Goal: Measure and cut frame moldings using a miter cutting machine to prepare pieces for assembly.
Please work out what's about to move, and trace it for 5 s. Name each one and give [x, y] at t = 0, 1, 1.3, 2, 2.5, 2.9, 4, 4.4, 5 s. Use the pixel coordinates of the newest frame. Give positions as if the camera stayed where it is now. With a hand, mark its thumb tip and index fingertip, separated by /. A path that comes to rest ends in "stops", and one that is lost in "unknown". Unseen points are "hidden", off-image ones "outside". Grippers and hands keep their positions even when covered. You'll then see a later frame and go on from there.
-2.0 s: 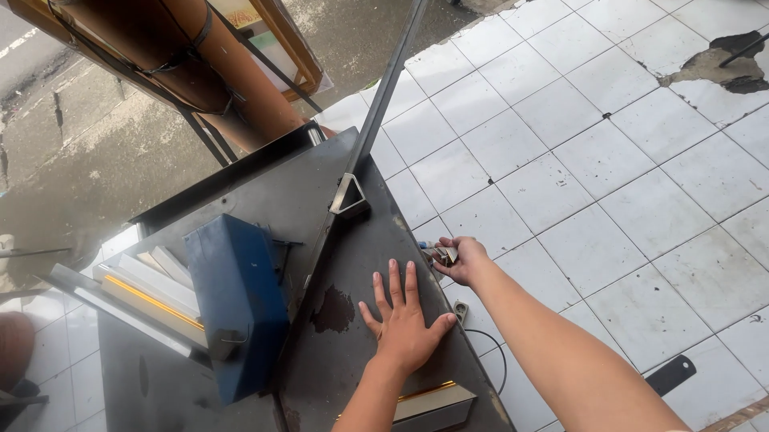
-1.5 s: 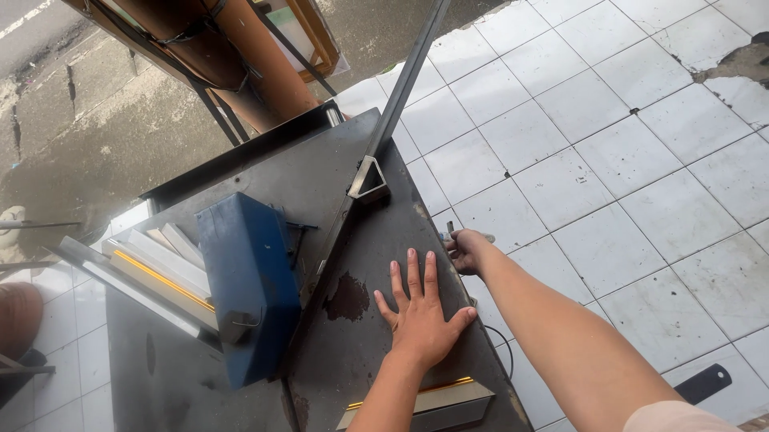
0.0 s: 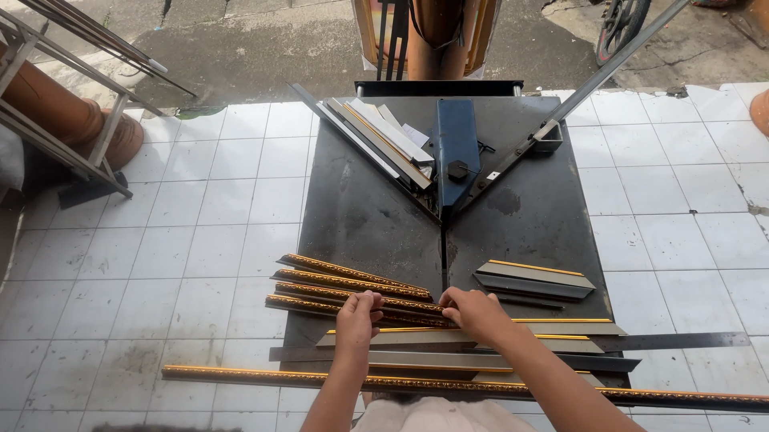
short black and gold molding: [358, 301] [400, 194] [399, 181] [399, 182] [398, 181] [401, 173] [399, 198] [371, 222] [352, 227]
left hand: [366, 295]/[381, 296] [421, 259]/[422, 229] [419, 245]/[422, 212] [419, 248]/[423, 215] [419, 248]/[423, 215] [412, 235]/[424, 206] [416, 248]/[424, 232] [403, 257]/[406, 243] [391, 248]/[392, 249]
right hand: [444, 310]/[444, 310] [504, 232]/[508, 215] [504, 232]/[506, 218] [505, 235]/[505, 218] [504, 237]/[506, 218] [513, 227]/[506, 209] [514, 244]/[508, 222] [489, 235]/[490, 233] [449, 260]/[452, 261]

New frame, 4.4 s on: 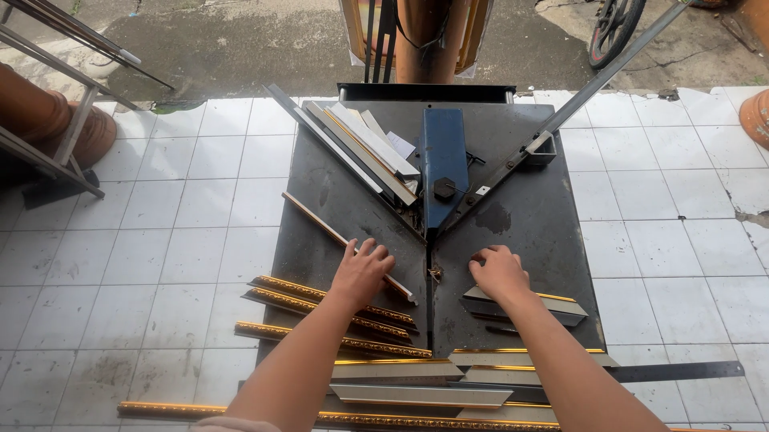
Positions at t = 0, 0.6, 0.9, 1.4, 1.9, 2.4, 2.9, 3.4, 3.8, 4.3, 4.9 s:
short black and gold molding: [348, 246] [326, 254] [354, 264] [458, 251] [446, 244] [470, 216] [469, 219] [472, 214] [472, 216] [478, 185] [477, 212]
left hand: [382, 282]/[386, 267] [368, 276]/[370, 276] [421, 273]/[422, 253] [413, 282]/[407, 269] [386, 260]/[382, 226] [385, 259]/[382, 225] [387, 259]/[382, 224] [387, 259]/[382, 223] [385, 258]/[383, 225] [385, 229]/[384, 200] [383, 258]/[381, 227]
right hand: [474, 261]/[475, 256] [431, 289]/[434, 290] [425, 269]/[426, 261] [516, 247]/[517, 241] [455, 247]/[467, 224] [477, 213]/[494, 195] [468, 214]/[496, 195] [469, 217]/[498, 197] [471, 219]/[493, 197] [469, 191]/[490, 170] [470, 218]/[492, 196]

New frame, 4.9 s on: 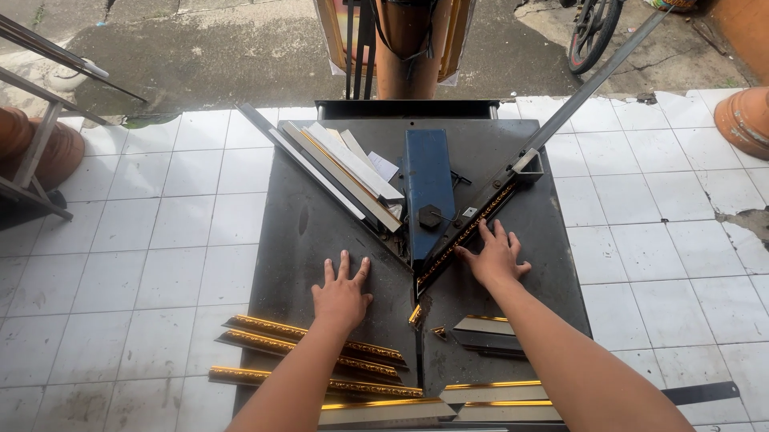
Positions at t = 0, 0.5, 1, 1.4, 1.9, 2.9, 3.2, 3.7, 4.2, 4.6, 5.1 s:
short black and gold molding: [466, 238] [465, 235] [465, 235] [465, 235] [465, 235] [484, 256] [441, 321] [316, 341] [315, 333] stops
short black and gold molding: [316, 384] [316, 384] [316, 384] [316, 384] [316, 384] [316, 384] [316, 384] [307, 382] [305, 381] [354, 267] [358, 239]
tiny triangular gold offcut: [440, 332] [445, 356] [714, 315] [709, 248] hidden hidden hidden hidden hidden hidden hidden
small black and gold offcut: [417, 314] [425, 350] [684, 322] [693, 249] hidden hidden hidden hidden hidden hidden hidden
left hand: [368, 295]/[366, 260] [413, 340]/[415, 332] [581, 303]/[565, 331] [591, 292]/[577, 244] [583, 289]/[569, 240] [390, 368]/[408, 371] [366, 383]/[376, 384] [310, 389]/[307, 377] [307, 392]/[312, 383] [355, 334]/[357, 314] [374, 319]/[383, 278]
right hand: [459, 248]/[481, 223] [441, 338]/[437, 333] [619, 301]/[609, 302] [623, 255]/[609, 254] [543, 231]/[537, 242] [475, 271]/[476, 256] [428, 334]/[424, 325] [361, 371]/[351, 356] [388, 412]/[381, 391] [411, 325]/[405, 314] [476, 276]/[494, 253]

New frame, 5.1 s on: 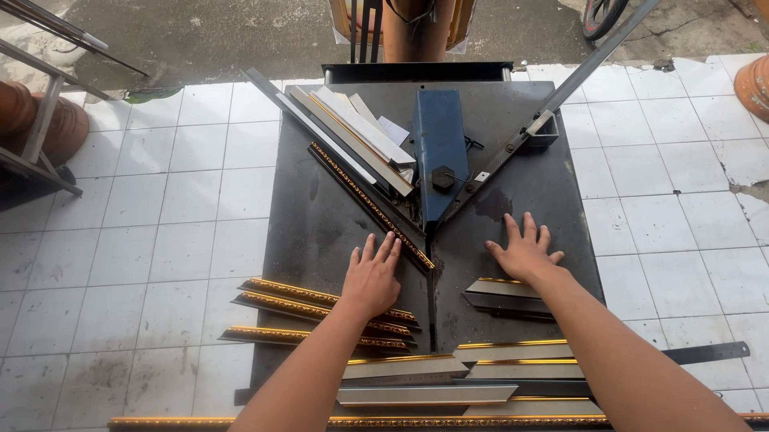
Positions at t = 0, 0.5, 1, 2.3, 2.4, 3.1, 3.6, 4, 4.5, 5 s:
short black and gold molding: [371, 206] [369, 195] [370, 196] [373, 193] [373, 185] [368, 194] [359, 232] [351, 247] [341, 270] [442, 263]
left hand: [389, 283]/[397, 243] [389, 267]/[400, 228] [392, 270]/[397, 225] [391, 264]/[401, 223] [390, 255]/[399, 215] [391, 270]/[400, 228] [395, 273]/[403, 252] [404, 266]/[400, 264] [404, 253]/[400, 258] [405, 294]/[401, 281]
right hand: [490, 241]/[508, 219] [485, 247]/[508, 221] [485, 249]/[508, 221] [485, 244]/[507, 218] [483, 235]/[505, 209] [485, 246]/[506, 220] [445, 292]/[448, 288] [438, 286]/[442, 283] [474, 260]/[485, 275] [549, 227]/[567, 223]

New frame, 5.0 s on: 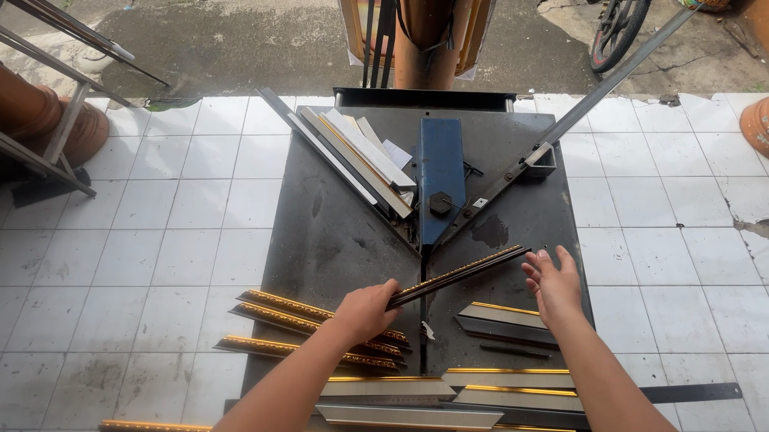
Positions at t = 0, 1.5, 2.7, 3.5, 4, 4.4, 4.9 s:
short black and gold molding: [436, 283] [458, 238] [469, 229] [475, 221] [513, 252] [401, 304] [336, 307]
small whitish molding offcut: [428, 331] [428, 331] [428, 331] [428, 331] [428, 331] [323, 372] [289, 386]
small black and gold offcut: hidden hidden hidden [409, 294] [393, 305] [406, 316] [426, 331]
left hand: [398, 312]/[396, 298] [389, 272]/[384, 233] [387, 271]/[383, 234] [385, 269]/[383, 231] [399, 309]/[394, 304] [333, 375]/[322, 374] [296, 392]/[286, 388]
right hand: [542, 254]/[560, 251] [468, 234]/[486, 214] [467, 233]/[492, 208] [465, 228]/[490, 205] [519, 256]/[514, 240] [396, 318]/[393, 306] [406, 328]/[394, 314]

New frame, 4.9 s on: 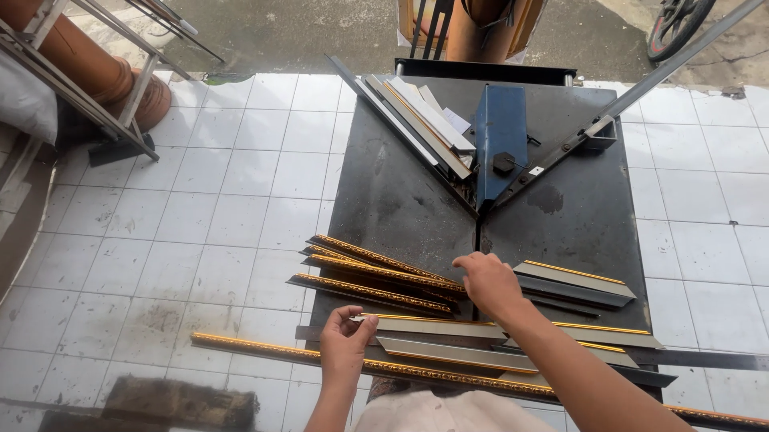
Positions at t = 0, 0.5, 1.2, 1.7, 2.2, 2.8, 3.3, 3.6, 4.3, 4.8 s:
short black and gold molding: [392, 263] [377, 276] stops
long black and gold molding: [481, 383] [481, 383] [481, 383] [481, 383] [481, 383] [481, 383] [481, 383] [481, 383] [481, 383] [503, 383]
small whitish molding offcut: [358, 318] [487, 289] [686, 303] [641, 245] hidden hidden hidden hidden hidden hidden
small black and gold offcut: [490, 277] [513, 292] [716, 302] [660, 234] [579, 225] hidden hidden hidden hidden hidden
left hand: [374, 316]/[363, 312] [502, 302]/[491, 293] [682, 264]/[664, 288] [645, 253]/[648, 205] [638, 254]/[639, 205] [626, 207]/[600, 215] [626, 250]/[617, 219] [497, 281]/[498, 255] [457, 368]/[446, 363] [449, 379]/[454, 374]
right hand: [466, 278]/[455, 266] [519, 299]/[512, 289] [725, 278]/[715, 276] [668, 226]/[661, 221] [602, 217]/[571, 221] [717, 192]/[696, 169] [594, 228]/[543, 225] [584, 241]/[522, 237] [496, 350]/[494, 340] [489, 393]/[491, 379]

